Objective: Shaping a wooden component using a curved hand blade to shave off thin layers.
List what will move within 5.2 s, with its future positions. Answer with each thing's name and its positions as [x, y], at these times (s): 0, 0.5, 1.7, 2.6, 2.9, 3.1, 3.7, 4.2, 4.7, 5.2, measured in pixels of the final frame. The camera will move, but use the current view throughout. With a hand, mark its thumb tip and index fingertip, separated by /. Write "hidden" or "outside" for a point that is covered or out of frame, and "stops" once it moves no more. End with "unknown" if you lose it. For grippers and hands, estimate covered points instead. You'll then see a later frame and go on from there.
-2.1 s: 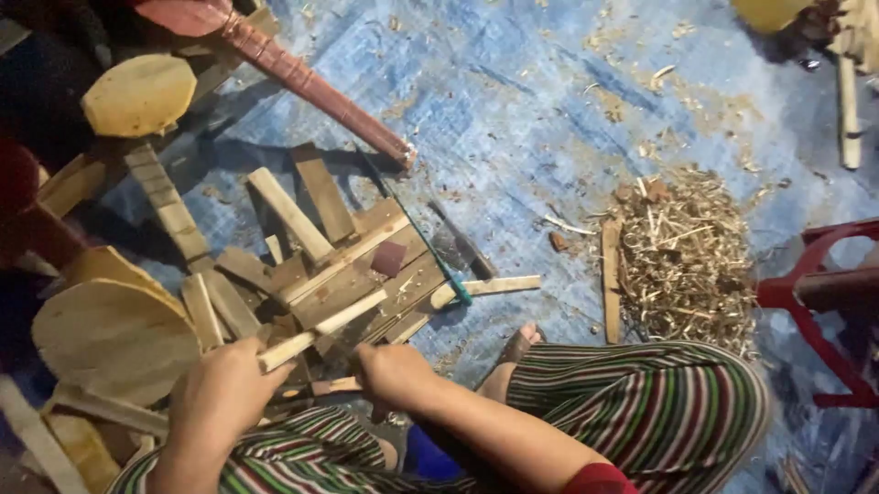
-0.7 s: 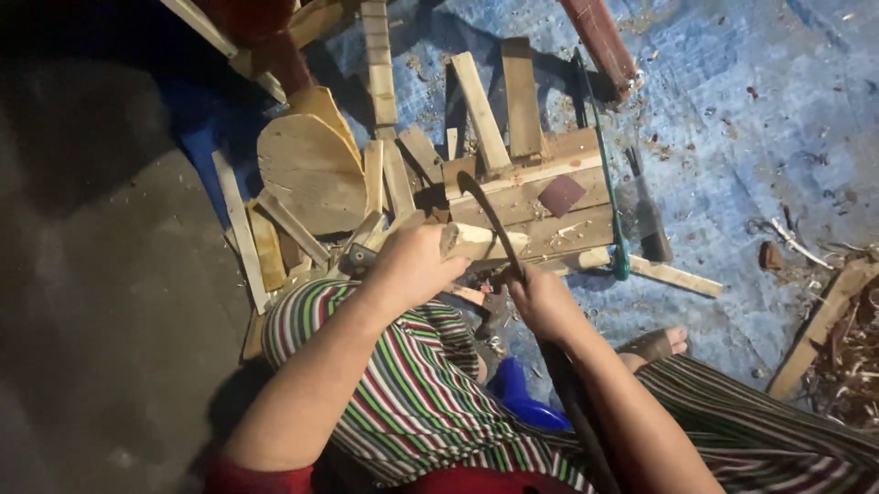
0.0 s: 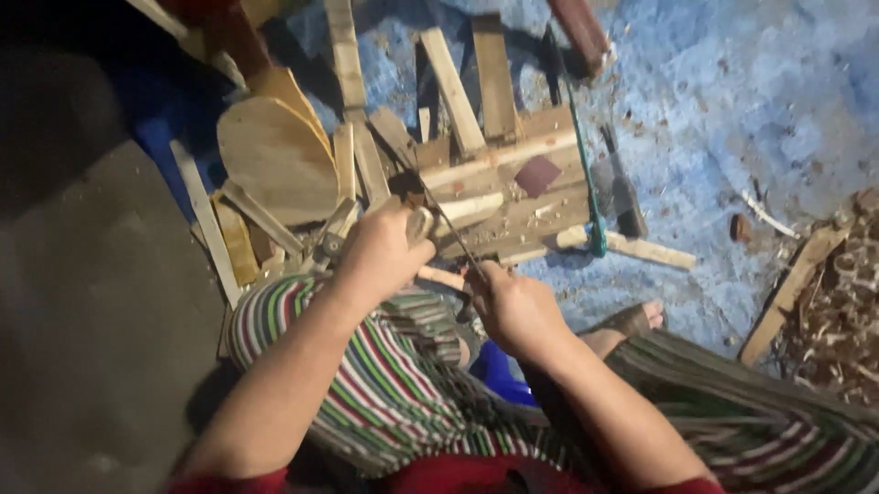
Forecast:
pale tapered wooden stick: [456, 214] [455, 212] [452, 233] [453, 237] [453, 236] [452, 230] [414, 204] [418, 209] [410, 200] [408, 201]
curved blade with long dark handle: [501, 305] [496, 303] [519, 304] [514, 306] [522, 299] [515, 304] [530, 311] [520, 304] [482, 299] [482, 299]
left hand: [428, 248]/[413, 239] [416, 249]/[404, 245] [400, 256]/[415, 230] [386, 243]/[405, 245] [387, 248]/[403, 247] [388, 244]/[403, 232] [397, 219]/[388, 202] [410, 227]/[401, 204] [411, 214]/[404, 198] [416, 222]/[405, 199]
right hand: [478, 290]/[481, 283] [474, 303]/[477, 286] [495, 276]/[496, 276] [494, 280]/[496, 279] [497, 276]/[502, 280] [492, 280]/[498, 280] [493, 285]/[510, 281] [485, 293]/[501, 280] [493, 202]/[492, 177] [466, 257]/[459, 239]

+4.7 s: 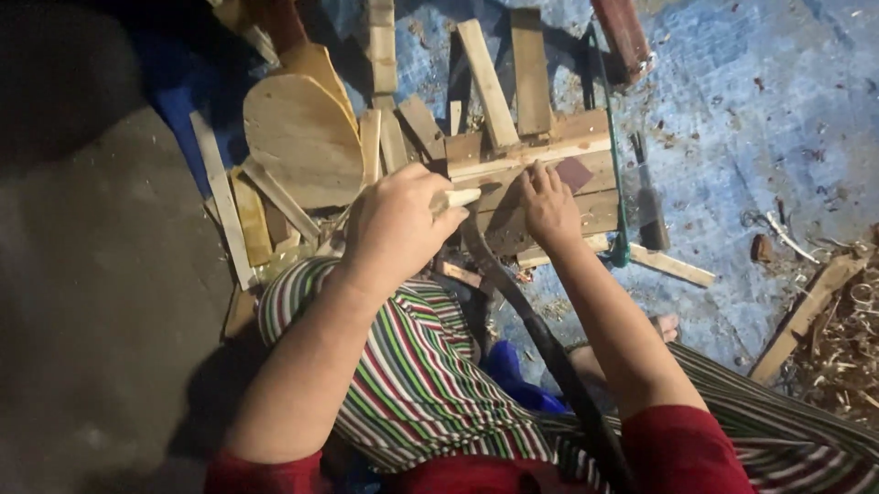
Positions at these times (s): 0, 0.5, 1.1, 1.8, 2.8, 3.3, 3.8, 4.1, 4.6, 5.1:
pale tapered wooden stick: [456, 199] [454, 200] [454, 199] [451, 191] [489, 219] [482, 217] stops
curved blade with long dark handle: [522, 306] [522, 306] [522, 306] [528, 299] [551, 292] [543, 296] [538, 304] [552, 292] [559, 292] [552, 287]
left hand: [456, 214]/[450, 196] [461, 223]/[451, 197] [462, 222]/[450, 194] [432, 208]/[427, 189] [461, 242]/[443, 243] [449, 236]/[429, 247] [442, 239]/[420, 248] [447, 233]/[421, 244] stops
right hand: [524, 200]/[525, 174] [490, 254]/[485, 235] [527, 255]/[525, 245] [486, 285]/[493, 261] [508, 259]/[511, 253] [501, 276]/[506, 264] [489, 298]/[499, 284] [505, 269]/[516, 258] [516, 260]/[523, 259] [503, 263]/[514, 258]

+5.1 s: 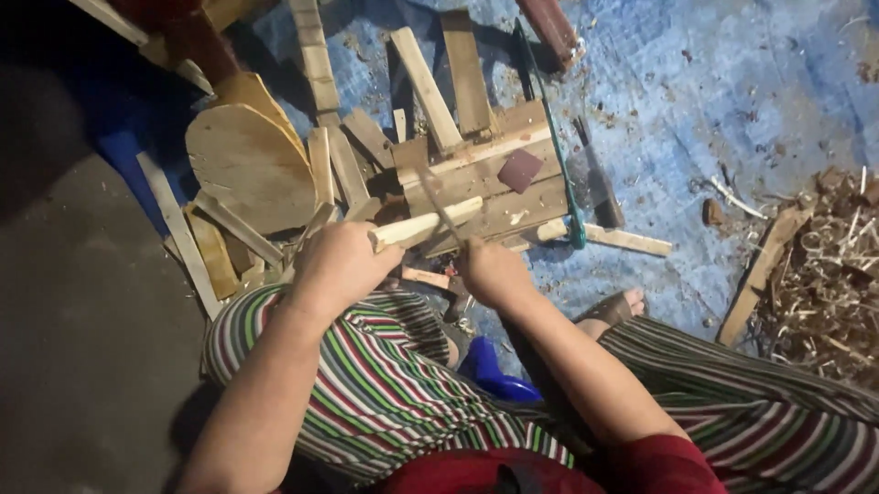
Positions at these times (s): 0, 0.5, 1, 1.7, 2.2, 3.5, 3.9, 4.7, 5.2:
pale tapered wooden stick: [427, 224] [447, 225] [431, 231] [430, 226] [430, 224] [461, 233] [464, 232] [463, 222] [459, 230]
curved blade with long dark handle: [488, 288] [475, 300] [494, 294] [478, 303] [474, 309] [514, 299] [514, 300] [494, 311] [510, 293]
left hand: [395, 250]/[376, 260] [397, 256]/[379, 259] [387, 254]/[365, 259] [389, 255]/[368, 256] [392, 251]/[368, 247] [436, 259]/[401, 242] [438, 248]/[411, 227] [428, 241]/[397, 227] [435, 245]/[400, 221]
right hand: [464, 267]/[475, 261] [453, 285]/[462, 278] [464, 271]/[469, 263] [454, 291]/[459, 281] [450, 296]/[450, 289] [490, 272]/[489, 275] [490, 269]/[489, 277] [475, 288]/[477, 286] [487, 265]/[507, 210]

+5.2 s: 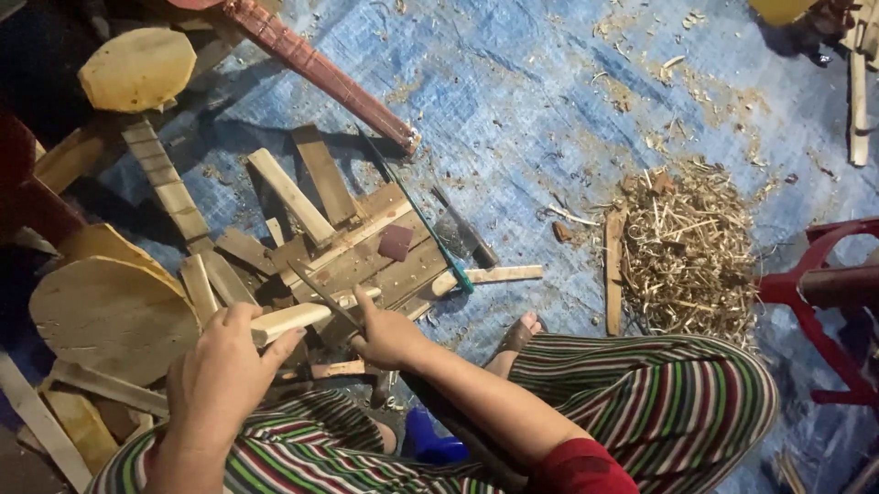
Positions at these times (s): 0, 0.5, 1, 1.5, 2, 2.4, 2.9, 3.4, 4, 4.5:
pale tapered wooden stick: [315, 313] [309, 316] [294, 308] [282, 308] [281, 305] [272, 308] [282, 315] [280, 311] [229, 292] [330, 319]
curved blade with long dark handle: [389, 357] [392, 367] [393, 357] [392, 352] [376, 364] [388, 351] [404, 345] [416, 354] [433, 354] [458, 351]
left hand: [293, 333]/[252, 324] [274, 346]/[253, 319] [273, 336]/[254, 309] [280, 330]/[244, 313] [269, 325]/[233, 313] [277, 315]/[230, 309] [242, 329]/[237, 309] [246, 326]/[219, 292] [224, 310]/[210, 293] [294, 336]/[293, 312]
right hand: [357, 338]/[361, 283] [359, 353]/[330, 306] [358, 353]/[340, 334] [348, 345]/[339, 295] [333, 351]/[334, 282] [342, 343]/[337, 294] [363, 329]/[345, 295] [372, 347]/[359, 306] [387, 340]/[383, 282] [422, 331]/[418, 276]

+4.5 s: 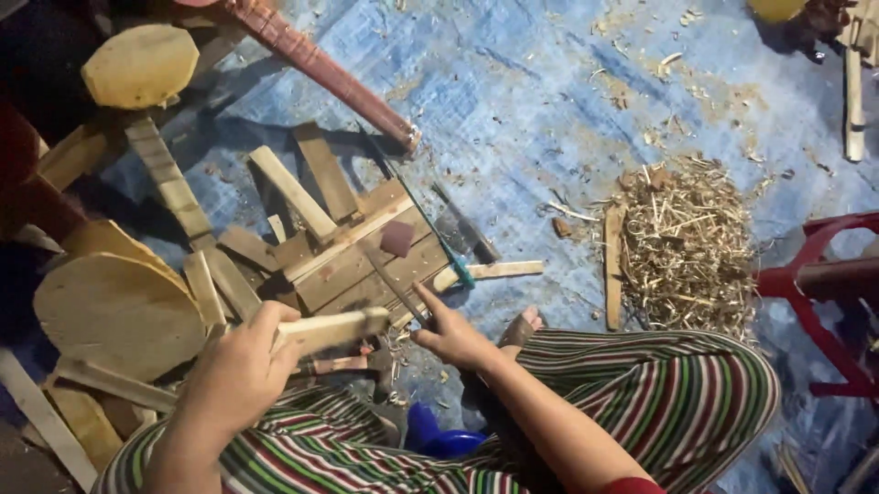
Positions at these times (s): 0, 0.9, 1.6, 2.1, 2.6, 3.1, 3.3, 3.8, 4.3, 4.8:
pale tapered wooden stick: [327, 329] [316, 311] [320, 309] [321, 307] [321, 306] [319, 307] [320, 307] [323, 303] [326, 301] [319, 308]
curved blade with long dark handle: [457, 360] [449, 363] [446, 368] [446, 368] [448, 370] [446, 369] [446, 369] [451, 369] [403, 373] [392, 371]
left hand: [291, 346]/[289, 322] [309, 331]/[291, 307] [312, 331]/[299, 301] [313, 329]/[294, 299] [314, 328]/[295, 298] [315, 330]/[295, 300] [316, 330]/[296, 299] [317, 339]/[297, 294] [307, 340]/[289, 335] [302, 342]/[285, 317]
right hand: [421, 339]/[417, 283] [414, 346]/[406, 298] [411, 352]/[404, 309] [426, 361]/[418, 330] [432, 348]/[430, 343] [423, 365]/[429, 339] [424, 363]/[429, 342] [439, 355]/[433, 342] [373, 371]/[353, 330] [368, 360]/[357, 364]

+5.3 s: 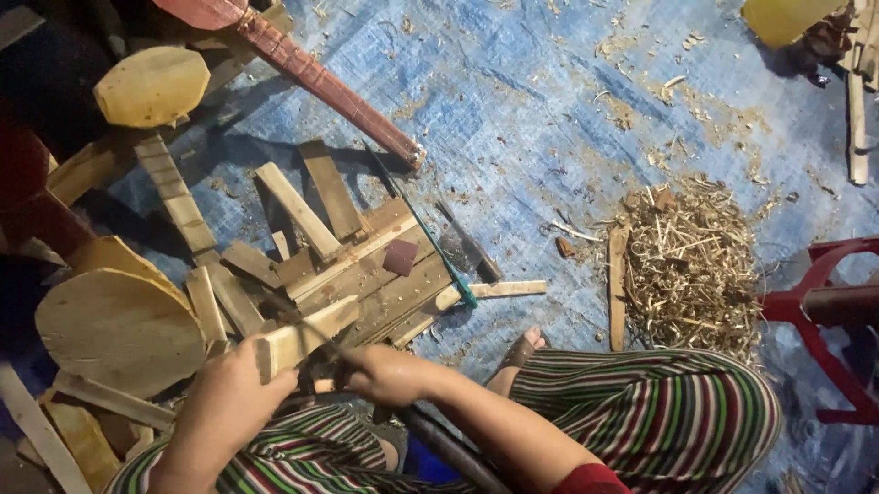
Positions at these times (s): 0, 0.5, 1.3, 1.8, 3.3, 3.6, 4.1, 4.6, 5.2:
pale tapered wooden stick: [308, 335] [306, 336] [312, 327] [311, 330] [268, 338] [275, 338] [287, 332] [292, 341] [299, 337]
curved blade with long dark handle: [378, 392] [396, 380] [383, 385] [386, 385] [358, 401] [368, 401] [370, 418] [374, 424] [362, 434]
left hand: [284, 375]/[263, 356] [283, 377]/[260, 353] [288, 372]/[264, 353] [288, 372]/[264, 357] [240, 375]/[217, 391] [241, 380]/[219, 393] [245, 383]/[231, 393] [259, 388]/[232, 392] [249, 393]/[223, 417]
right hand: [359, 383]/[345, 382] [365, 364]/[363, 369] [358, 371]/[347, 379] [364, 374]/[355, 373] [329, 402]/[312, 401] [332, 391]/[318, 390] [333, 421]/[311, 400] [350, 414]/[336, 414] [351, 432]/[326, 430]

